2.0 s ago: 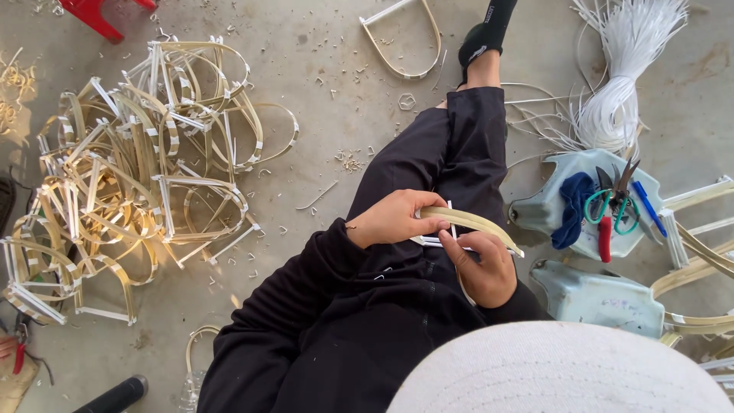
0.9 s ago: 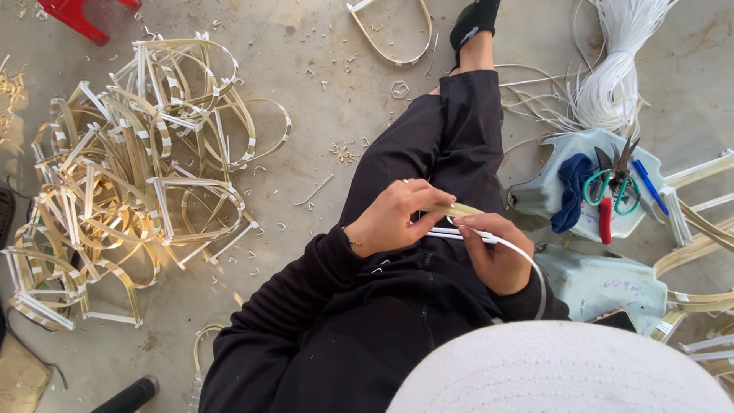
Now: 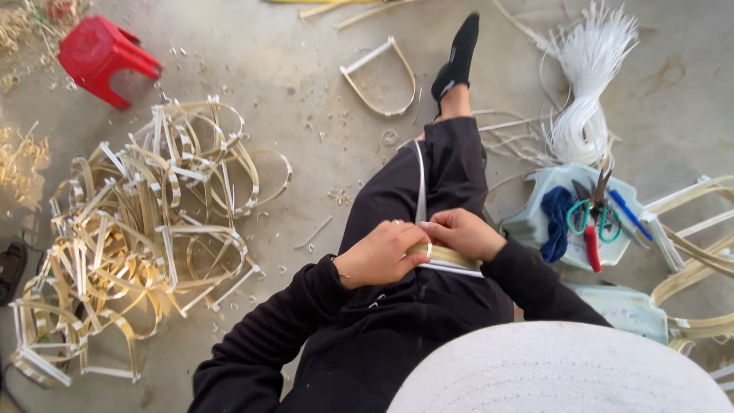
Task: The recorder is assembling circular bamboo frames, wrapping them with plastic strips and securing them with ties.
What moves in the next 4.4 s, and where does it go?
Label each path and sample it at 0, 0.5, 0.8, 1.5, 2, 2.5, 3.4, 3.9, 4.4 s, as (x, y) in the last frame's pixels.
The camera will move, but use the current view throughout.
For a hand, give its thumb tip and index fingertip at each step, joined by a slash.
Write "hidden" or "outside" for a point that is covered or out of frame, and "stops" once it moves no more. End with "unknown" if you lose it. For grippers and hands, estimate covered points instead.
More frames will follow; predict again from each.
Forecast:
U-shaped bamboo frame: (447, 256) (425, 254) (434, 250) (447, 256) (442, 261) (445, 265) (441, 266) (438, 256) (447, 256)
white plastic strip: (421, 189) (405, 274) (403, 271) (438, 314) (468, 188) (413, 216) (455, 206) (418, 252) (442, 281)
left hand: (426, 257)/(426, 243) (417, 258)/(411, 258) (419, 245)/(418, 251) (419, 257)/(423, 243) (426, 268)/(430, 253) (420, 270)/(428, 254) (425, 280)/(426, 265) (418, 262)/(424, 246) (421, 264)/(425, 250)
right hand: (427, 230)/(432, 242) (432, 257)/(433, 256) (433, 254)/(433, 241) (424, 294)/(428, 285) (446, 222)/(446, 230) (425, 243)/(433, 256) (437, 233)/(446, 233) (436, 236)/(434, 242) (430, 280)/(433, 273)

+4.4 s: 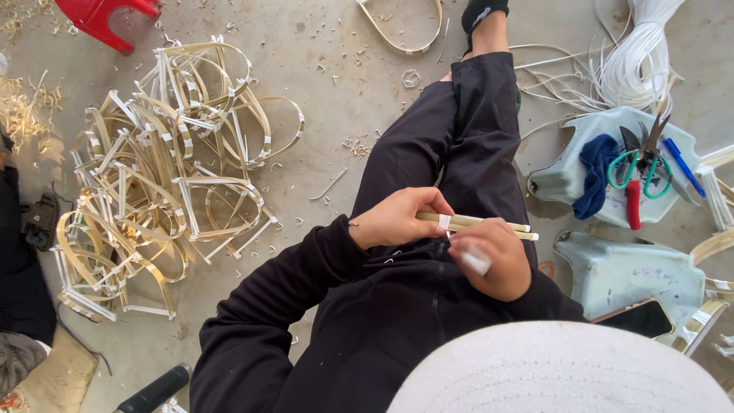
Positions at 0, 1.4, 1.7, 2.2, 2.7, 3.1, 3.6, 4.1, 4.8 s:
U-shaped bamboo frame: (473, 225) (460, 220) (461, 223) (480, 150) (517, 207) (528, 200) (517, 180) (509, 173) (509, 171)
white plastic strip: (464, 252) (466, 165) (448, 180) (420, 145) (455, 212) (475, 201) (473, 206) (469, 196) (468, 194)
left hand: (444, 232)/(448, 218) (454, 230)/(448, 211) (438, 226)/(445, 207) (381, 148)/(389, 141) (429, 200)/(440, 193) (442, 211)/(458, 212) (436, 203)/(452, 219) stops
right hand: (452, 250)/(455, 244) (456, 188)/(457, 194) (447, 196)/(451, 202) (648, 158)/(631, 154) (473, 247)/(462, 248) (462, 206)/(470, 198) (460, 206)/(468, 202) (459, 200)/(465, 195) (461, 202)/(464, 197)

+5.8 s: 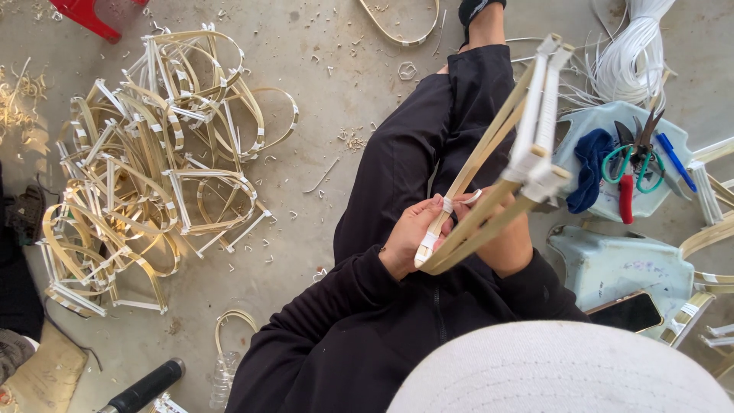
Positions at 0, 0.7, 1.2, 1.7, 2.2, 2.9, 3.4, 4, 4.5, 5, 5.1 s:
U-shaped bamboo frame: (499, 166) (506, 170) (505, 173) (497, 171) (513, 172) (556, 209) (563, 212) (549, 180) (530, 160) (484, 150) (496, 162)
white plastic strip: (470, 198) (471, 196) (472, 197) (469, 197) (448, 195) (461, 192) (463, 203) (454, 188) (446, 217) (451, 197) (457, 207)
left hand: (437, 197)/(451, 212) (437, 198)/(452, 211) (440, 198)/(455, 213) (439, 200)/(454, 215) (432, 188)/(448, 202) (446, 191)/(461, 208) (441, 193)/(456, 203) (438, 183)/(453, 198) (436, 182)/(455, 194) (446, 185)/(464, 190) (448, 184)/(465, 193)
right hand: (458, 209)/(457, 201) (459, 203)/(466, 200) (461, 204)/(468, 200) (460, 212)/(464, 201) (448, 214)/(454, 206) (453, 208)/(458, 203) (456, 238)/(459, 229) (447, 209)/(449, 193) (461, 252)/(459, 244) (447, 240)/(446, 228) (456, 236)/(448, 231)

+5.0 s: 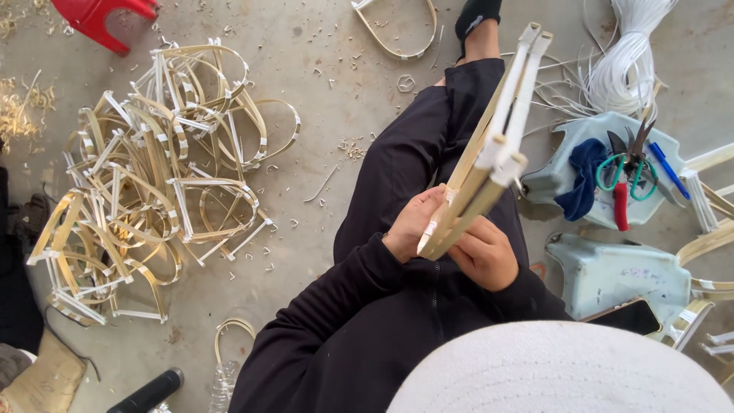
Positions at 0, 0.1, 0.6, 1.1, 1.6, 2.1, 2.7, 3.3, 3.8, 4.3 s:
U-shaped bamboo frame: (482, 155) (493, 167) (428, 139) (441, 119) (440, 122) (459, 123) (434, 116) (489, 151) (524, 209) (498, 198)
white plastic strip: (450, 201) (455, 210) (470, 205) (474, 212) (467, 215) (478, 145) hidden hidden hidden hidden
green-handled scissors: (628, 166) (628, 166) (628, 166) (642, 169) (556, 208) (514, 214) (597, 267) (634, 273) stops
left hand: (445, 189)/(462, 194) (446, 188)/(464, 197) (468, 181)/(469, 195) (470, 152)/(492, 176) (474, 163)/(493, 176) (468, 166)/(487, 181) (445, 168)/(450, 168) (448, 163)/(449, 158) (431, 170)/(432, 155) (431, 181)/(456, 188)
right hand: (445, 243)/(444, 230) (454, 238)/(446, 234) (462, 227)/(461, 239) (625, 182)/(667, 164) (539, 220)/(558, 189) (501, 220)/(512, 196) (584, 270)/(620, 255) (505, 261)/(530, 218) (522, 242)/(528, 225) (571, 198)/(550, 198)

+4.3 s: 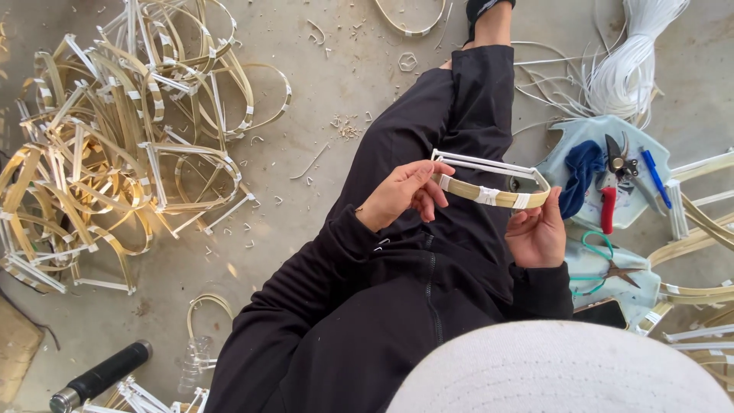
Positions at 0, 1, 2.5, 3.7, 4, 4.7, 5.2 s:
U-shaped bamboo frame: (491, 186) (458, 194) (487, 188) (472, 198) (439, 151) (458, 160) (460, 160)
dark blue cloth: (580, 173) (580, 173) (580, 173) (578, 178) (453, 212) (413, 191) (429, 172)
left hand: (427, 164)/(450, 173) (459, 208)/(450, 209) (475, 181)/(479, 173) (378, 208)/(388, 195) (408, 209)/(421, 204) (407, 214)/(408, 216) (411, 211)/(422, 206)
right hand: (561, 190)/(541, 189) (482, 206)/(480, 211) (477, 197)/(489, 176) (599, 179)/(598, 163) (469, 206)/(466, 179) (408, 194)/(413, 189) (425, 177)/(429, 173)

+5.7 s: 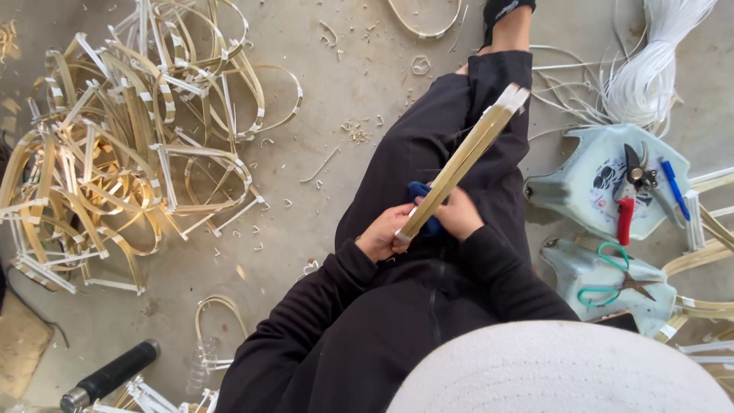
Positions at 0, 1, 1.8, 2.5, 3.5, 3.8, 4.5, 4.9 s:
U-shaped bamboo frame: (461, 163) (448, 169) (443, 161) (450, 175) (457, 177) (470, 163) (460, 155) (446, 149)
dark blue cloth: (423, 204) (429, 207) (434, 202) (460, 173) (456, 189) (437, 223) (471, 210) (432, 209)
left hand: (417, 220)/(428, 215) (415, 223)/(427, 216) (415, 223)/(427, 212) (417, 224)/(430, 212) (417, 227)/(431, 213) (408, 212)/(417, 193) (422, 213)/(435, 203) (416, 215)/(426, 199)
right hand: (445, 173)/(454, 163) (426, 193)/(438, 174) (427, 192)/(446, 165) (445, 172)/(467, 141) (441, 175)/(456, 157) (438, 216)/(441, 206) (482, 184)/(481, 166) (436, 194)/(445, 181)

